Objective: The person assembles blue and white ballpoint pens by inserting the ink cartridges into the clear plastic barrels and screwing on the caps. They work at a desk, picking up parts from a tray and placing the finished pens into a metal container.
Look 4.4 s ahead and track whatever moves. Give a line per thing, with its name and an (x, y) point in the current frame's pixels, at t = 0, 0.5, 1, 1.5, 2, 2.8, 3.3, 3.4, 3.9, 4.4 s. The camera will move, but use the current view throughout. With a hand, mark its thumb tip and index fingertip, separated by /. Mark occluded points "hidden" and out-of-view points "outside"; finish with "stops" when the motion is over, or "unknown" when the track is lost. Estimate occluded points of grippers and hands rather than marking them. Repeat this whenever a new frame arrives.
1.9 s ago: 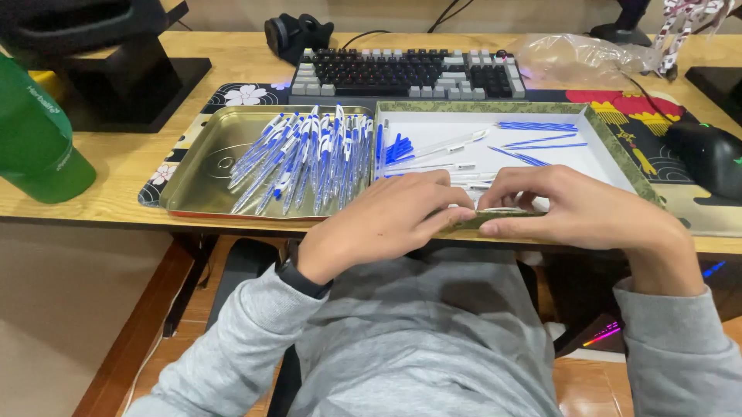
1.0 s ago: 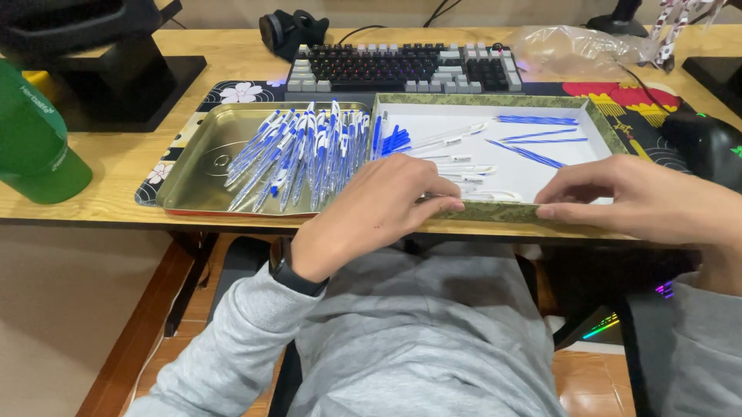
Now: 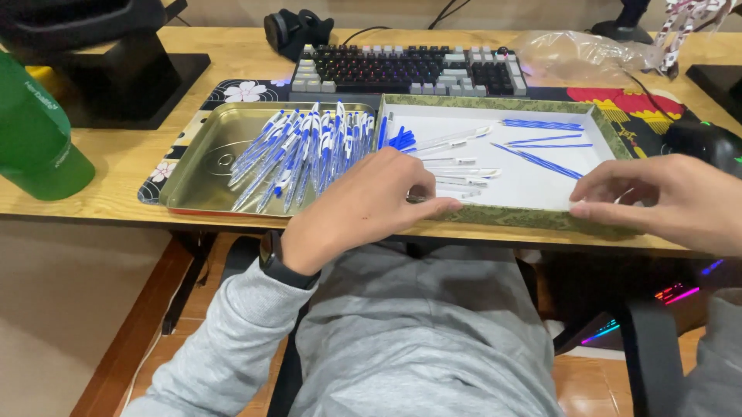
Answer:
clear pen barrel with white clip: (438, 193) (437, 193) (440, 194) (442, 202) (446, 199) (449, 168) (455, 166) (455, 166) (460, 164) (462, 163)
left hand: (464, 205)/(396, 208) (460, 206)/(392, 208) (454, 205)/(423, 217) (451, 210)/(434, 217) (450, 206)/(443, 212) (444, 173)/(443, 175) (451, 173)/(446, 170) (451, 173)/(447, 172) (455, 167)/(452, 173) (455, 169)/(453, 171)
right hand: (573, 210)/(572, 213) (613, 166)/(604, 178) (567, 198)/(572, 215) (572, 209)/(573, 228) (599, 219)/(592, 218) (525, 165)/(528, 166) (517, 146)/(515, 145) (519, 147)/(517, 146) (525, 148)/(519, 149) (531, 145)/(518, 153)

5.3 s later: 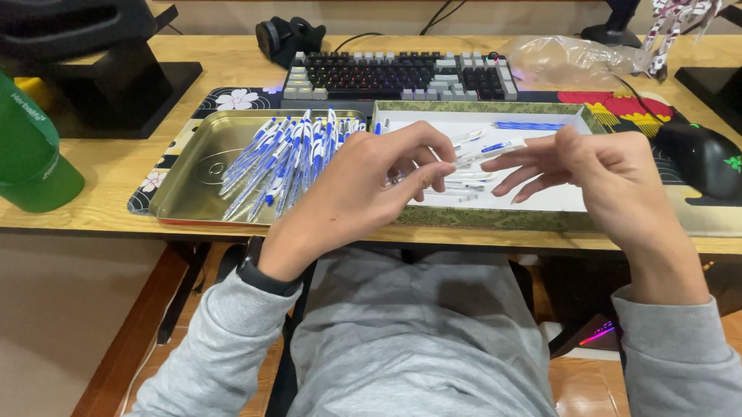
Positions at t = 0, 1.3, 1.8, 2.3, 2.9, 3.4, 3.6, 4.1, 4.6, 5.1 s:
clear pen barrel with white clip: (458, 160) (441, 194) (442, 200) (442, 204) (439, 194) (437, 191) (438, 191) (440, 176) (438, 167) (436, 165)
blue ink refill: hidden (531, 165) (540, 177) (559, 188) (577, 173) (540, 152) (588, 127) (581, 133) (590, 143) (577, 140)
left hand: (449, 169)/(450, 169) (443, 196)/(437, 198) (440, 200)/(438, 203) (439, 205)/(434, 207) (439, 196)/(434, 197) (438, 194)/(433, 195) (437, 194)/(432, 195) (438, 181)/(436, 181) (437, 172)/(430, 172) (433, 169)/(429, 169)
right hand: (561, 128)/(505, 168) (533, 167)/(530, 174) (538, 177)/(541, 188) (530, 180)/(532, 188) (559, 112)/(553, 107) (560, 128)/(537, 105) (553, 111)/(552, 108) (511, 145)/(493, 179) (511, 142)/(492, 135) (524, 137)/(482, 148)

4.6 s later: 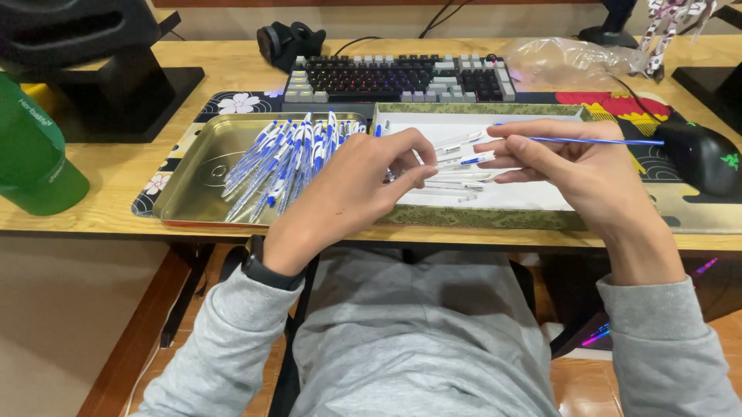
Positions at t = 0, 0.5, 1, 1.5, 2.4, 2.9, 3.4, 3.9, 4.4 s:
clear pen barrel with white clip: (437, 167) (435, 164) (440, 173) (445, 169) (438, 168) (436, 191) stops
blue ink refill: (586, 141) (573, 139) (555, 148) (558, 137) (438, 168) hidden hidden hidden hidden
left hand: (436, 171)/(429, 171) (432, 169)/(428, 169) (437, 179)/(431, 175) (444, 176)/(438, 168) (432, 176)/(429, 172) (434, 197)/(428, 194) (432, 202)/(429, 198) (432, 200)/(426, 196) (437, 198)/(431, 193)
right hand: (508, 142)/(490, 135) (521, 136)/(480, 148) (500, 154)/(461, 164) (455, 169)/(434, 147) (420, 189)/(431, 191) (430, 154)/(428, 151) (425, 146)/(424, 150) (424, 167)/(425, 171) (416, 167)/(411, 166)

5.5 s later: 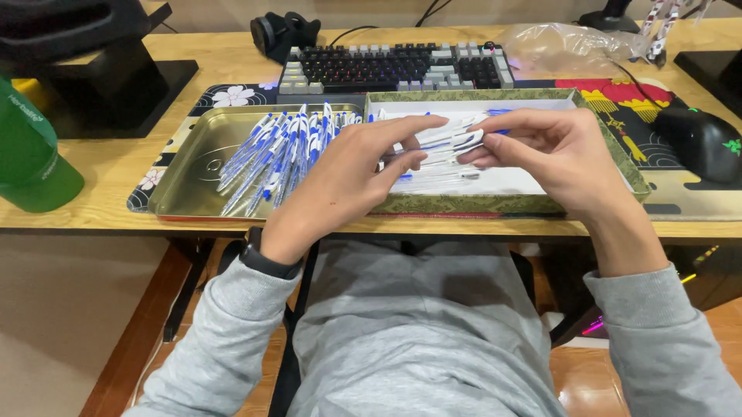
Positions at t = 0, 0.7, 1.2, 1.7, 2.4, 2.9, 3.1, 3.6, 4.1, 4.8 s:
clear pen barrel with white clip: (424, 147) (422, 146) (426, 155) (421, 160) (417, 159) (425, 158) (422, 157) (422, 158) (427, 165) (431, 165)
blue pen plunger cap: (496, 134) (476, 141) (480, 143) (480, 149) (498, 142) (505, 145) (504, 145) (502, 148) (502, 158) (475, 164)
left hand: (421, 156)/(446, 121) (422, 152)/(445, 136) (433, 160)/(446, 149) (426, 170)/(437, 158) (425, 168)/(408, 185) (430, 169)/(427, 180) (429, 167)/(428, 174) (427, 168)/(424, 178) (437, 174)/(422, 191) (427, 174)/(452, 166)
right hand: (486, 143)/(476, 135) (485, 138)/(477, 137) (483, 143)/(477, 142) (484, 155)/(462, 142) (485, 153)/(476, 147) (478, 162)/(470, 146) (493, 144)/(473, 147) (485, 151)/(468, 152) (482, 165)/(450, 157) (475, 167)/(456, 157)

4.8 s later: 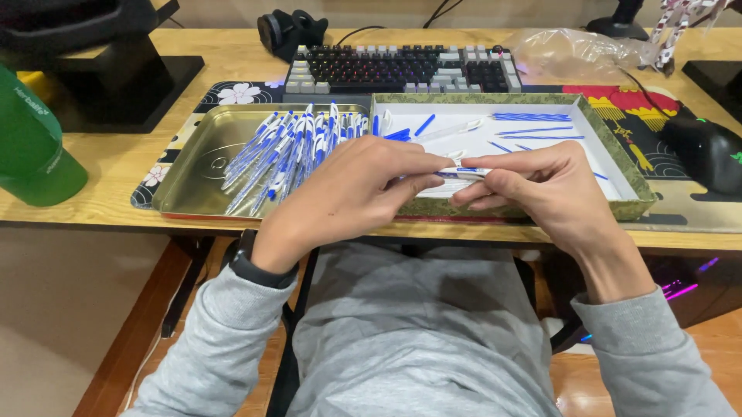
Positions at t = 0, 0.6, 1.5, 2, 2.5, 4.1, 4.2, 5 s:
clear pen barrel with white clip: (438, 173) (370, 122) hidden hidden hidden hidden hidden hidden
blue pen plunger cap: (482, 173) (407, 87) hidden hidden hidden hidden hidden hidden
left hand: (435, 181)/(461, 174) (379, 123)/(359, 156) (256, 25)/(282, 51) unknown
right hand: (482, 176)/(463, 164) (510, 128)/(486, 138) (506, 126)/(483, 152) (500, 122)/(480, 152) (496, 128)/(479, 159) (481, 147)/(467, 188) (480, 147)/(465, 183) (444, 194)/(430, 202)

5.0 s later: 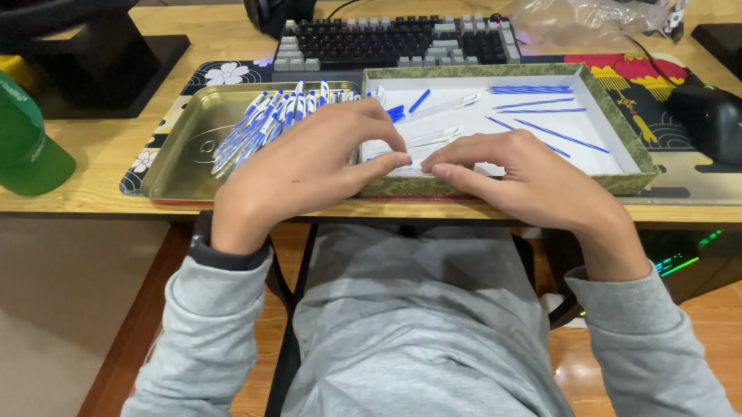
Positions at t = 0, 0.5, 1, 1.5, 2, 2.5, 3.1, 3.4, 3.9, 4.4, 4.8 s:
clear pen barrel with white clip: hidden hidden (429, 176) (425, 176) (426, 173) (426, 172) (426, 173) (431, 139) (435, 121) (413, 125) (429, 137)
left hand: (408, 158)/(402, 165) (422, 186)/(415, 193) (425, 185)/(393, 191) (422, 184)/(416, 187) (407, 174)/(414, 183) (406, 175)/(410, 184) (406, 174)/(410, 183) (421, 151)/(414, 155) (442, 128)/(428, 128) (445, 141)/(417, 138) (427, 153)/(441, 137)
right hand: (438, 172)/(425, 180) (444, 168)/(444, 182) (444, 169)/(449, 188) (463, 164)/(452, 178) (561, 138)/(556, 163) (549, 177)/(574, 200) (612, 178)/(594, 177) (566, 143)/(574, 141) (460, 150)/(457, 125) (466, 149)/(469, 129) (479, 153)/(483, 151)

